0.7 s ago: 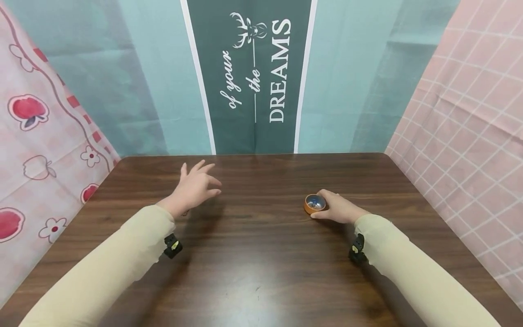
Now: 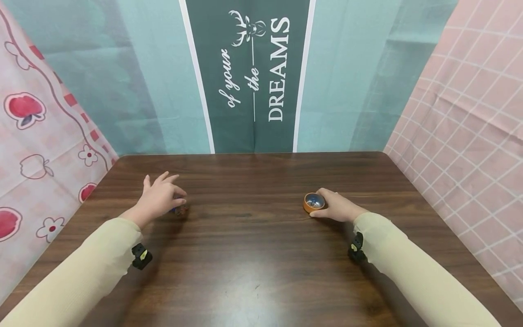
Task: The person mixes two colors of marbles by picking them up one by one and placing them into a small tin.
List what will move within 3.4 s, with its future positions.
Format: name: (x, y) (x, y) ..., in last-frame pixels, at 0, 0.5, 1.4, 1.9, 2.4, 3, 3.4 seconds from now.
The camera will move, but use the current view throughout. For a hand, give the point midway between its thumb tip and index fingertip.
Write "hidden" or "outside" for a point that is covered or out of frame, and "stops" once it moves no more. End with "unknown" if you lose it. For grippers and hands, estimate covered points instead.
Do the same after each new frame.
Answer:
blue glass marble: (174, 208) (174, 208) (173, 207) (175, 203) (182, 197) (194, 193) (201, 190)
left hand: (188, 202) (181, 213) (179, 216) (181, 209) (186, 203) (197, 197) (205, 193)

